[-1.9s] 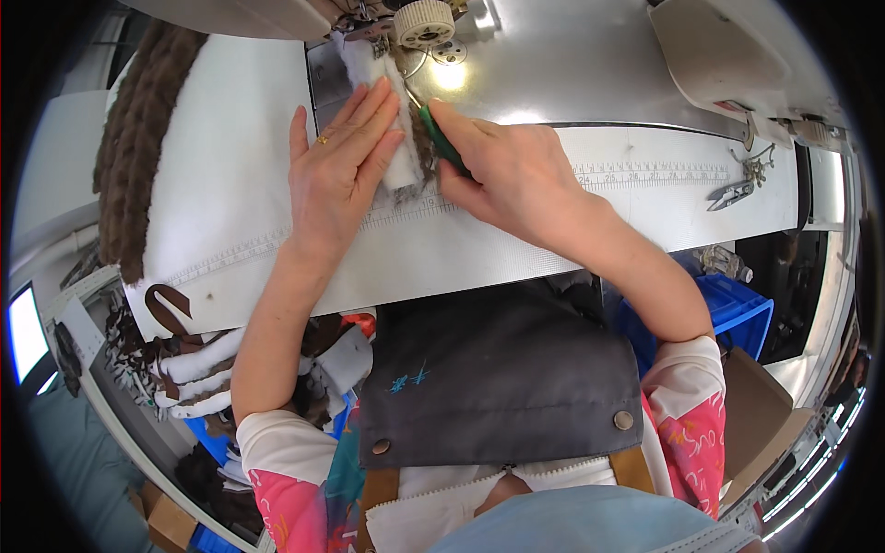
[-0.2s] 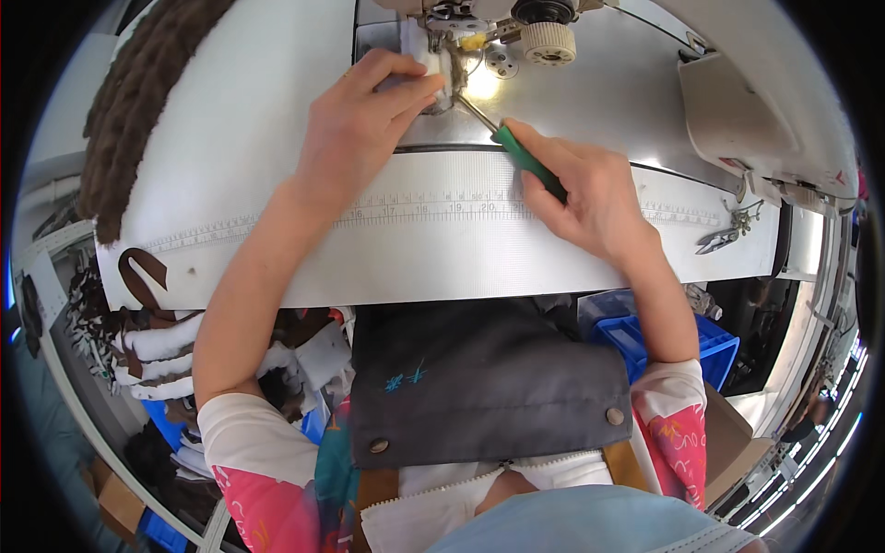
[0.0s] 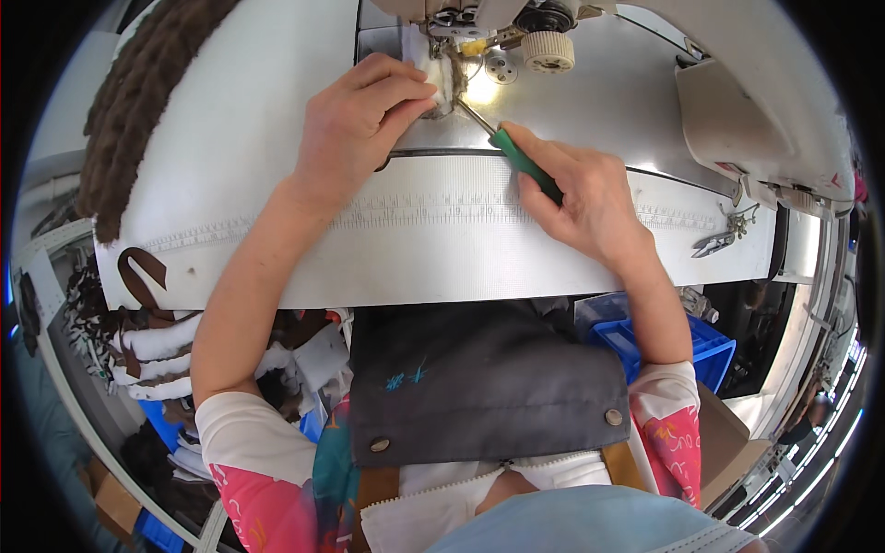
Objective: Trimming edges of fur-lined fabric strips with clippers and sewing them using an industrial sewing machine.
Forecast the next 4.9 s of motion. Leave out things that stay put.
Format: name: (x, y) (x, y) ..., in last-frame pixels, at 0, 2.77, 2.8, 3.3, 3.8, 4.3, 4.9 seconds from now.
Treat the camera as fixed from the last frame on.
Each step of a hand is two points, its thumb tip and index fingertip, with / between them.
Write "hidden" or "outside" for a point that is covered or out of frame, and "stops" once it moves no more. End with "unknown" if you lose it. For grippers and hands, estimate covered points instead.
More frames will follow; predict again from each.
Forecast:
white padded strip with brown fur: (426, 50) (100, 141) (94, 159) (122, 436) (217, 503) (201, 462) (217, 411)
green-handled awl: (512, 152) (622, 110) stops
metal thread clippers: (714, 245) (453, 81) (440, 75) (495, 121) (673, 216) stops
left hand: (426, 102)/(427, 87) (194, 10)/outside (200, 8)/outside (202, 258)/(220, 200) (198, 485)/(194, 445) (131, 423)/(137, 406) (143, 436)/(149, 421)
right hand: (532, 179)/(513, 131) (458, 133)/(438, 86) (436, 102)/(417, 58) (506, 156)/(501, 125) (392, 396)/(379, 373) (424, 365)/(443, 374) (391, 407)/(414, 396)

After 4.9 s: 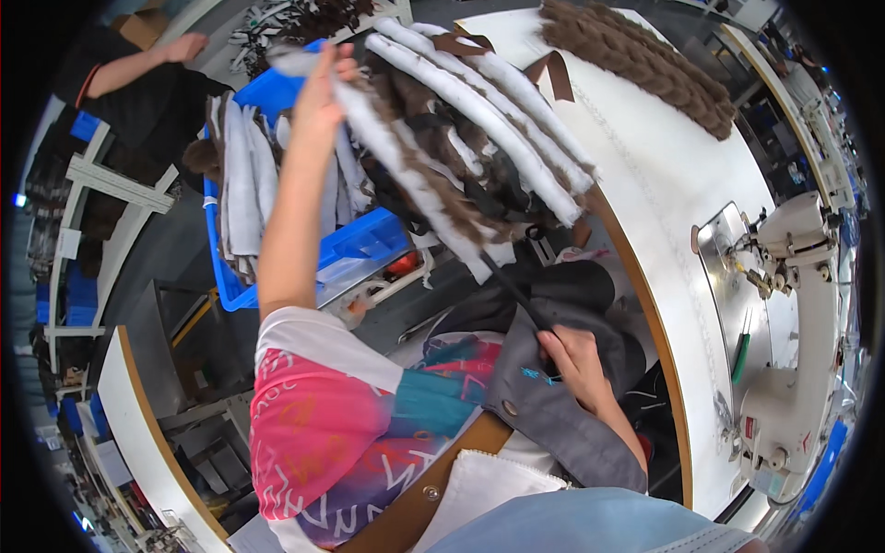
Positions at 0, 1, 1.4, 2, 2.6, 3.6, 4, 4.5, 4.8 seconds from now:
white padded strip with brown fur: (387, 145) (351, 177) stops
white padded strip with brown fur: (519, 90) (528, 74) (739, 132) (722, 206) (714, 228) (700, 294) (697, 303) (696, 286) (679, 307)
left hand: (324, 43)/(341, 54) (556, 144)/(561, 125) (668, 80)/(690, 52) (759, 52)/(770, 74) (730, 133)/(737, 144) (711, 278)/(715, 275) (705, 285)/(707, 288) (709, 263)/(718, 257) (707, 262)/(719, 246)
right hand: (541, 335)/(548, 350) (595, 139)/(601, 120) (797, 205)/(764, 173) (682, 302)/(675, 268) (684, 327)/(654, 302) (688, 299)/(677, 289) (686, 303)/(676, 290) (667, 330)/(668, 309) (641, 344)/(645, 319)

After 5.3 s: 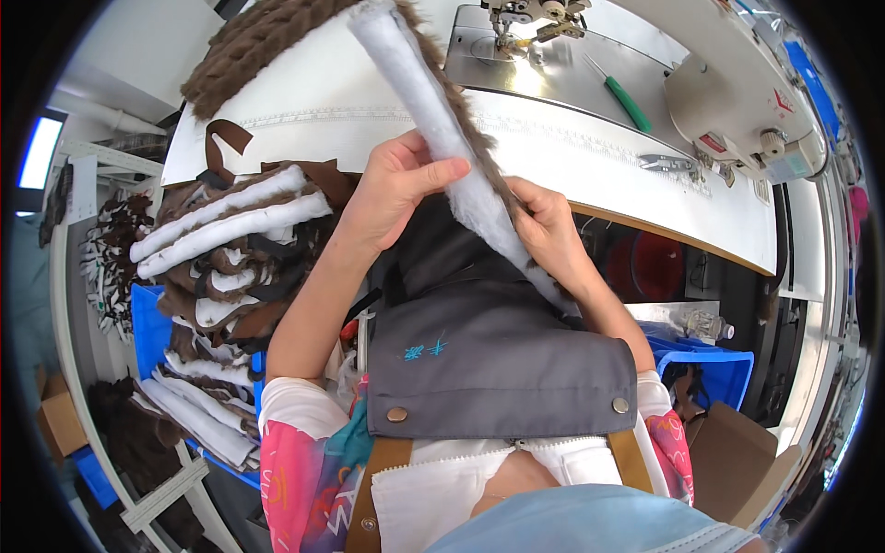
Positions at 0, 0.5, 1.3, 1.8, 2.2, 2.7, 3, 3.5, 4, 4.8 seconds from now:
white padded strip with brown fur: (463, 166) (459, 175) (450, 186) (451, 175) (437, 150) (445, 122) (455, 110) (477, 109) (485, 109) (500, 107)
left hand: (454, 158)/(462, 135) (459, 167)/(464, 157) (410, 144)/(424, 127) (414, 119)/(429, 113) (391, 85)/(408, 82) (440, 102)/(443, 93) (448, 64)/(451, 69) (471, 59)/(473, 61) (493, 24)/(495, 13) (457, 76)/(496, 46)
right hand: (504, 202)/(484, 183) (499, 192)/(492, 188) (500, 205)/(498, 214) (470, 166)/(486, 174) (441, 114)/(442, 114) (482, 108)/(470, 138) (462, 116)/(472, 132) (497, 111)/(479, 80) (504, 102)/(501, 88) (514, 84)/(514, 75)

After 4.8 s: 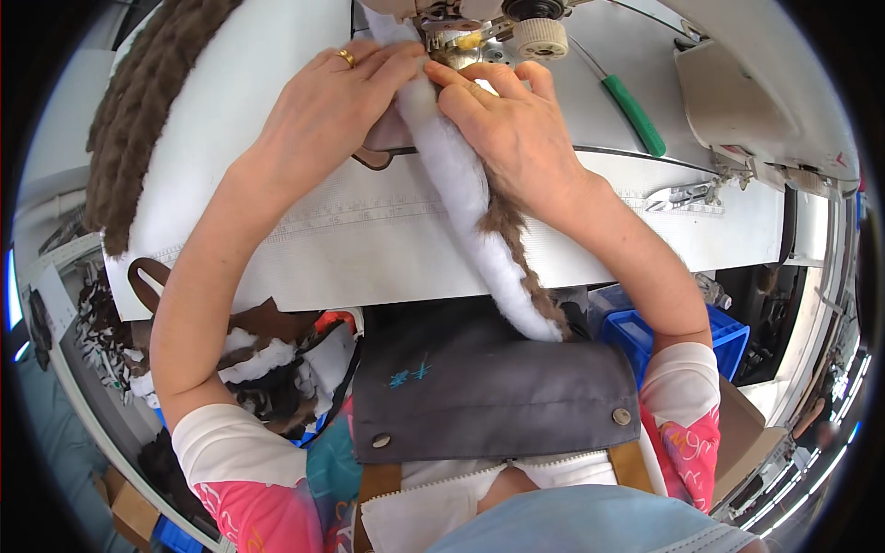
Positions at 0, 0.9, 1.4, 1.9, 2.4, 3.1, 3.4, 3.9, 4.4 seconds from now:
white padded strip with brown fur: (449, 163) (458, 167) (458, 174) (464, 179) (455, 217) (438, 198) (434, 195) (438, 197) (437, 201)
green-handled awl: (624, 102) (624, 102) (624, 102) (624, 102) (624, 102) (624, 102) (614, 89) (660, 181) (609, 268)
left hand: (376, 112)/(423, 60) (397, 65)/(412, 55) (396, 64)/(414, 51) (397, 81)/(414, 52) (435, 150)/(446, 163) (430, 143)/(434, 122) stops
right hand: (464, 121)/(461, 106) (473, 121)/(477, 114) (469, 120)/(477, 123) (522, 169)/(505, 138) (482, 342)/(467, 306) (466, 332)/(443, 300) (622, 135)/(631, 106) (632, 166)/(672, 132) (625, 187)/(637, 155)

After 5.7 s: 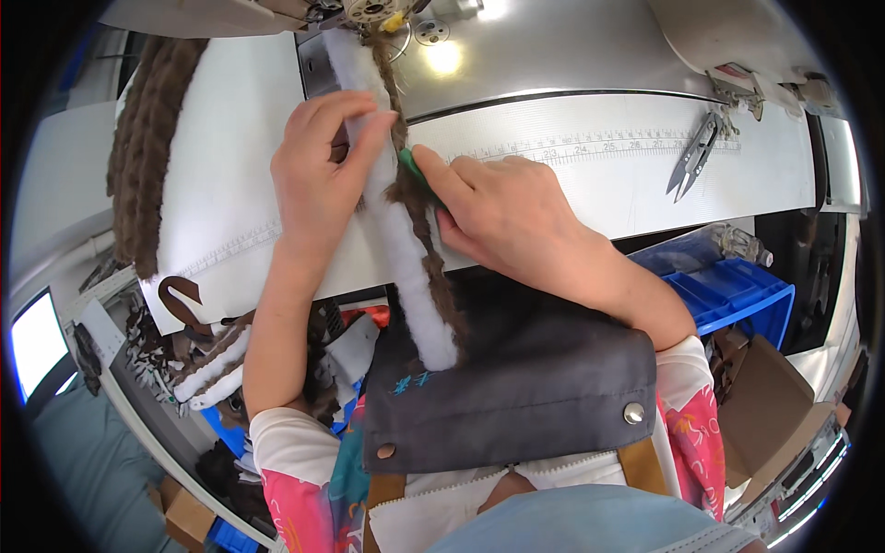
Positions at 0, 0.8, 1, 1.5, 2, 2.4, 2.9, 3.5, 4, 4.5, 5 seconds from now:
white padded strip with brown fur: (391, 180) (382, 184) (380, 179) (384, 178) (384, 175) (378, 167) (365, 170) (367, 165) (371, 169) (359, 175) (365, 176)
green-handled awl: (411, 163) (593, 62) stops
metal thread clippers: (694, 156) (694, 165) (694, 148) (404, 73) (403, 78) (391, 69) (418, 59) (393, 59) (401, 53) (396, 56) (408, 57)
left hand: (384, 120)/(374, 101) (361, 97)/(361, 81) (363, 89)/(363, 74) (366, 91)/(361, 85) (363, 98)/(362, 89) (356, 90)/(361, 80) (343, 94)/(347, 83) (346, 92)/(353, 81) (358, 83)/(348, 74) (351, 76)/(354, 70) (357, 87)/(354, 78)
right hand: (455, 207)/(424, 150) (713, 168)/(700, 130) (714, 165)/(701, 135) (423, 86)/(448, 68) (425, 87)/(443, 72) (429, 78)/(430, 69) (429, 75)/(449, 62) (421, 67)/(423, 61) (412, 66)/(425, 55) (423, 64)/(419, 59) (412, 70)/(426, 57)

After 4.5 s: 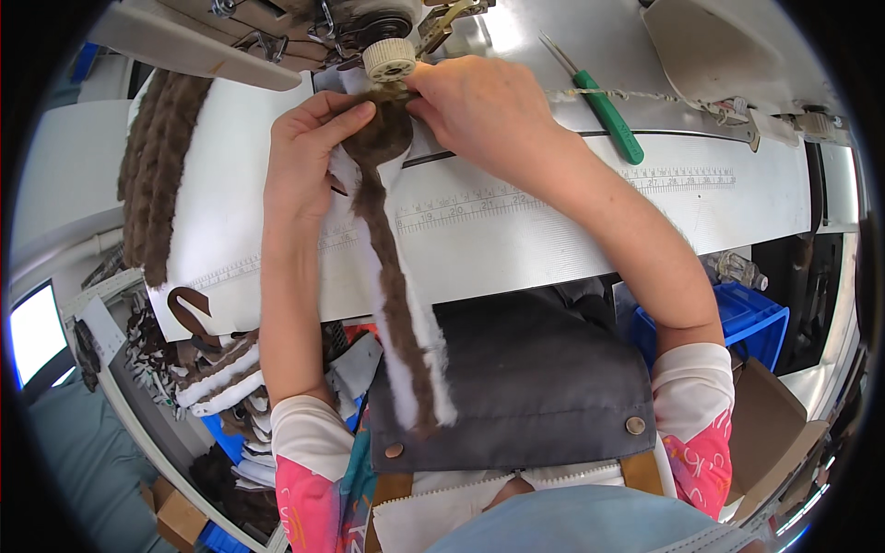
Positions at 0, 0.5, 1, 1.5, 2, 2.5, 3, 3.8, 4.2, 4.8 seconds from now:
white padded strip with brown fur: (371, 205) (376, 206) (370, 199) (385, 197) (390, 208) (410, 198) (409, 205) (436, 214) stops
metal thread clippers: (411, 94) (421, 96) (403, 91) (527, 71) (645, 104) (645, 104) (645, 104) (647, 85) (470, 178) (440, 193)
left hand: (366, 108)/(368, 102) (371, 119)/(368, 109) (359, 106)/(362, 96) (337, 128)/(334, 109) (348, 184)/(338, 150) (380, 199)/(374, 177) (383, 206)/(384, 181) (410, 197)/(409, 175) (420, 202)/(416, 169) (418, 204)/(416, 167)
right hand: (435, 100)/(431, 95) (424, 106)/(438, 93) (432, 101)/(430, 94) (541, 89)/(546, 64) (485, 231)/(478, 212) (416, 176)/(404, 159) (476, 190)/(445, 171) (660, 89)/(659, 71) (493, 185)/(502, 157) (470, 184)/(463, 169)

